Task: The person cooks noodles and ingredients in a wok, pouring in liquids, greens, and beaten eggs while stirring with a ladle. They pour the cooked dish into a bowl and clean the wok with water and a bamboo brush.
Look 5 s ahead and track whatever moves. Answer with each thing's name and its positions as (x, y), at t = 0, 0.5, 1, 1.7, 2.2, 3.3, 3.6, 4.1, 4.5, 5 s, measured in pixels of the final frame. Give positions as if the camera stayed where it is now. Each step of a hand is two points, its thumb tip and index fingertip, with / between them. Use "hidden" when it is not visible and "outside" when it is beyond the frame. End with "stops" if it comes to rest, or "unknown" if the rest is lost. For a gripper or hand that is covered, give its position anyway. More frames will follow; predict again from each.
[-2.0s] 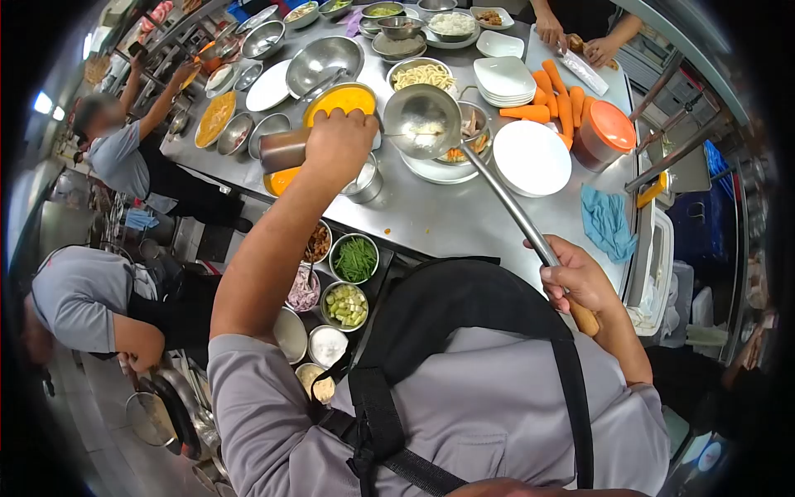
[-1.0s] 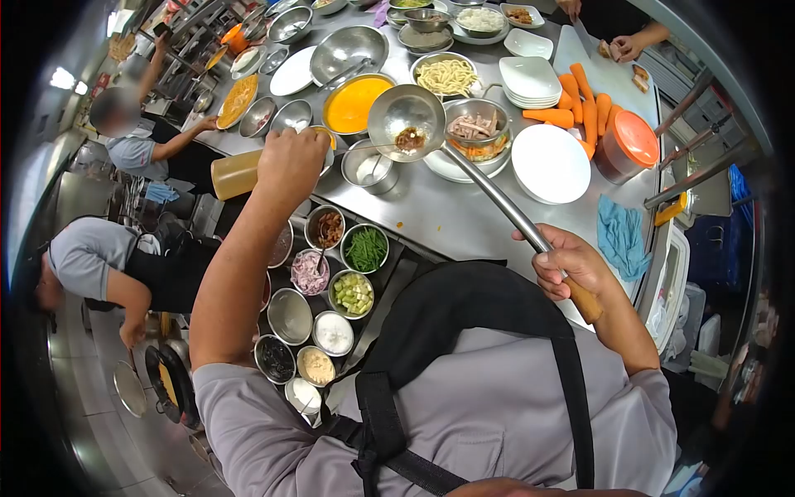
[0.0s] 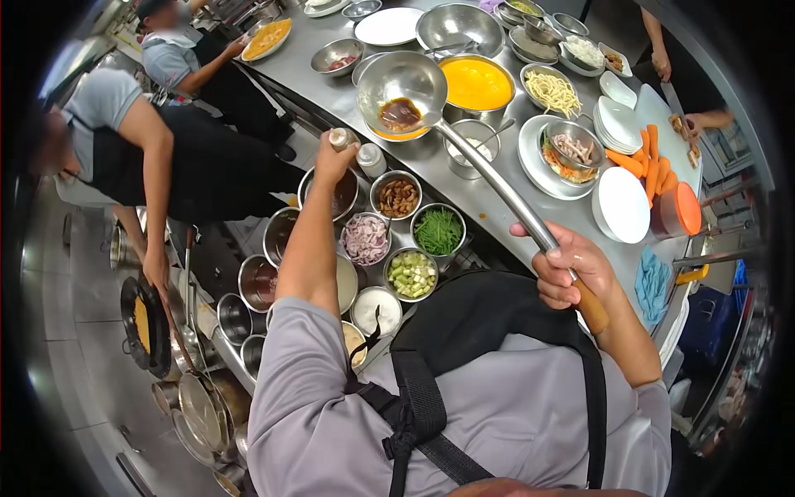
long steel ladle with wooden handle: (462, 147) (439, 232) (288, 494) outside outside outside outside (157, 478) (149, 475) (144, 477)
left hand: (358, 144)/(339, 131) (359, 292)/(344, 282) outside outside outside stops
right hand: (553, 255)/(518, 230) (563, 300)/(531, 280) (344, 486)/(334, 477) outside outside outside outside (189, 478)/(175, 469) (161, 467)/(151, 468) (139, 462)/(138, 464)

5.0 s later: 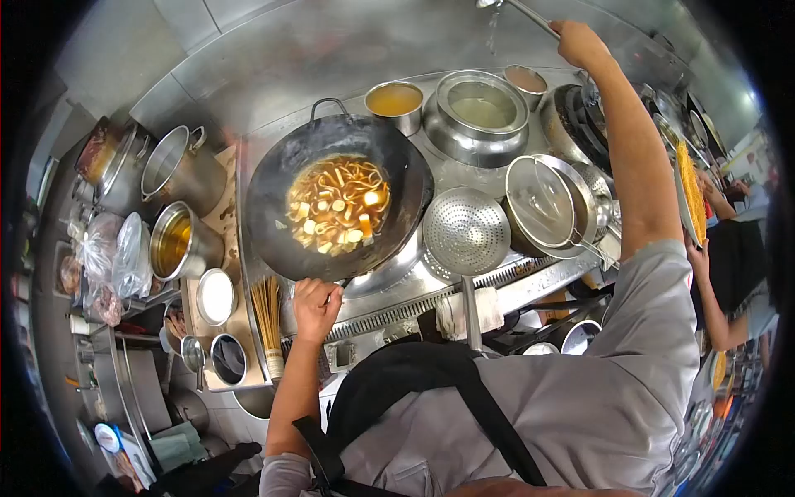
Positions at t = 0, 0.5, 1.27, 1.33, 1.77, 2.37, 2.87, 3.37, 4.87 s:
long steel ladle with wooden handle: (527, 12) (535, 17) (546, 23) (544, 23) (570, 33) (560, 34) (523, 33) (506, 15) (475, 107)
right hand: (566, 40)/(552, 27) (563, 44)/(550, 24) (577, 58)/(564, 39) (578, 57)/(565, 39) (576, 66)/(580, 51) (562, 62)/(566, 51) (530, 63)/(534, 50) (537, 45)/(526, 28) (486, 196)/(490, 156)

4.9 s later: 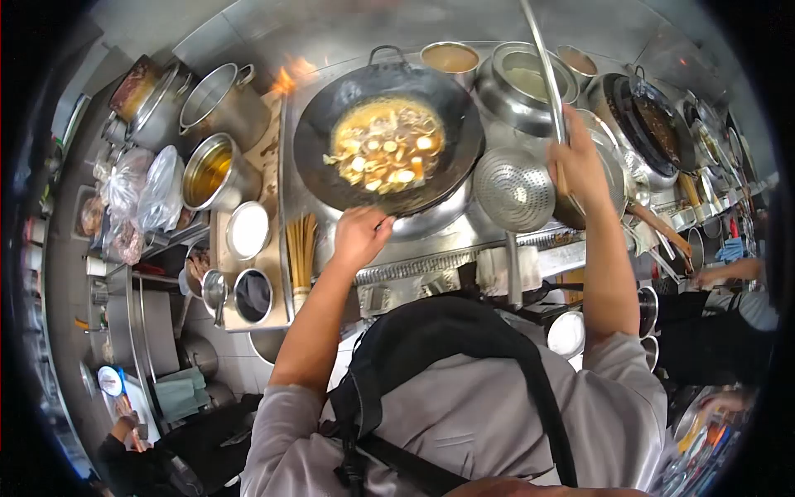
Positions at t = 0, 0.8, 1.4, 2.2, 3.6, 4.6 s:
long steel ladle with wooden handle: (544, 62) (415, 196) (415, 211) (417, 165) (383, 193) (441, 151)
left hand: (391, 221)/(382, 224) (403, 220)/(392, 225) (396, 232)/(398, 214) (371, 258)/(364, 237) (271, 280)/(269, 274) (321, 278)/(322, 296)
right hand: (551, 141)/(556, 108) (452, 284)/(457, 255) (490, 313)/(491, 308) (457, 261)/(456, 226) (453, 258)/(435, 219) (464, 224)/(469, 198)

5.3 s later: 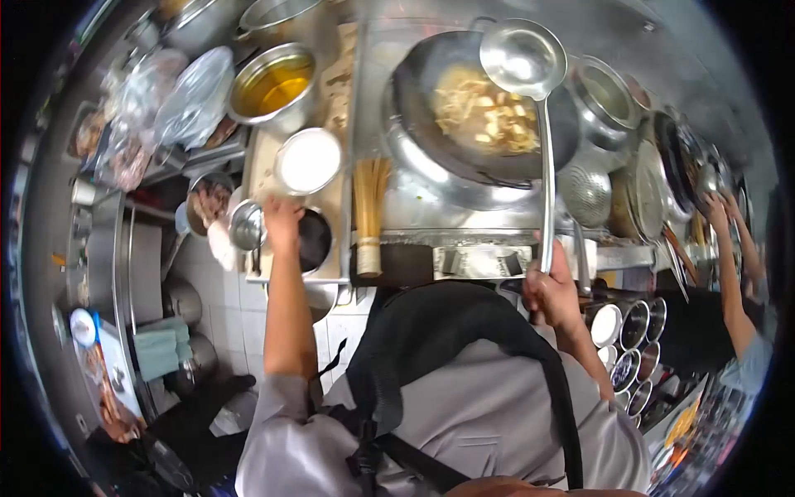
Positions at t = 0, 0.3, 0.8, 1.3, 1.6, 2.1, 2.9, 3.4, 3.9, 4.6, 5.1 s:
long steel ladle with wooden handle: (545, 137) (362, 165) (353, 179) (354, 179) (356, 179) (353, 181) (372, 174) (419, 176) (490, 203) (491, 206) (506, 213)
small steel bowl of white slurry: (308, 162) (308, 162) (307, 163) (308, 166) (310, 164) (308, 167) (315, 158) (357, 149) (397, 175) (414, 193) (406, 207)
left hand: (288, 198)/(288, 193) (288, 185)/(290, 187) (298, 185)/(294, 183) (297, 187)/(294, 185) (296, 186)/(292, 186) (297, 187)/(292, 187) (303, 185)/(300, 176) (337, 176)/(335, 163) (379, 206)/(376, 194) (401, 224)/(394, 219) (391, 240)/(387, 231)
right hand: (535, 279)/(537, 236) (441, 270)/(438, 230) (407, 268)/(405, 231) (417, 254)/(410, 218) (410, 272)/(405, 236) (410, 262)/(406, 227) (420, 281)/(415, 241) (470, 298)/(475, 253) (540, 328)/(525, 285) (559, 311)/(548, 268) (558, 343)/(548, 294)

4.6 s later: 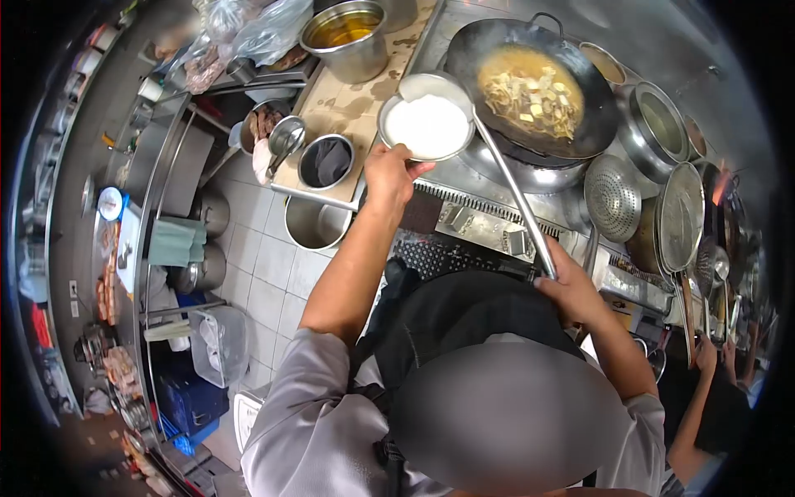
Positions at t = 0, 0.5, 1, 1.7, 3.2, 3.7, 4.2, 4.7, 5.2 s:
long steel ladle with wooden handle: (491, 149) (494, 143) (456, 155) (466, 137) (495, 114) (590, 84) (578, 118) (588, 119) (577, 124)
small steel bowl of white slurry: (426, 125) (417, 137) (406, 123) (405, 127) (417, 103) (443, 70) (453, 12) outside outside
left hand: (407, 148)/(402, 143) (396, 161)/(395, 154) (383, 146)/(382, 140) (381, 149)/(382, 143) (395, 126)/(391, 118) (417, 95)/(414, 86) (427, 28)/(426, 23) (457, 1)/outside outside
right hand: (540, 281)/(539, 231) (523, 302)/(527, 249) (475, 307)/(488, 260) (461, 311)/(485, 260) (526, 273)/(524, 222) (593, 227)/(605, 183) (583, 180)/(580, 162) (577, 183)/(583, 162) (587, 188)/(586, 171)

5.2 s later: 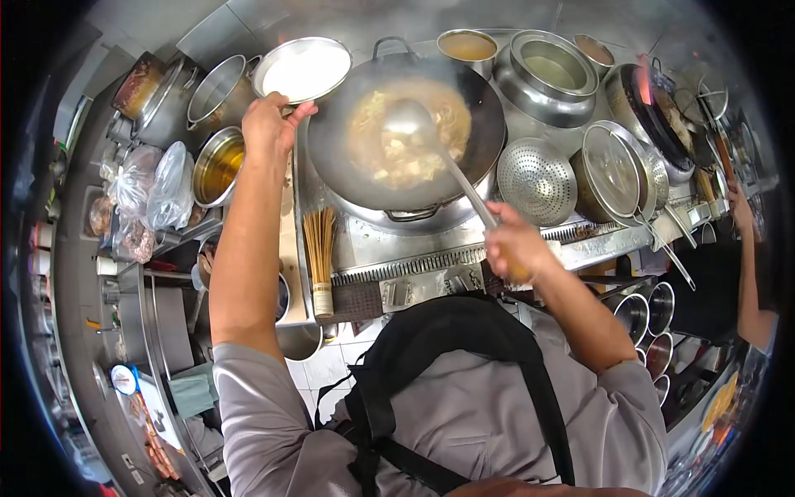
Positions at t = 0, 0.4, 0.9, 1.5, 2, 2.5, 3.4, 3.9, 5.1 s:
long steel ladle with wooden handle: (447, 162) (451, 164) (446, 147) (445, 167) (451, 156) (443, 174) (444, 158) (455, 158) (457, 120)
left hand: (285, 96)/(282, 93) (293, 82)/(289, 80) (289, 81)/(285, 79) (288, 79)/(283, 78) (289, 79)/(285, 78) (287, 80)/(284, 78) (282, 79)/(277, 78) (280, 80)/(276, 78) (272, 95)/(267, 93)
right hand: (485, 226)/(482, 199) (486, 221)/(480, 197) (469, 223)/(472, 191) (480, 225)/(476, 196) (466, 231)/(471, 197) (474, 244)/(473, 212) (460, 228)/(464, 193) (475, 240)/(481, 201) (474, 194)/(480, 158)

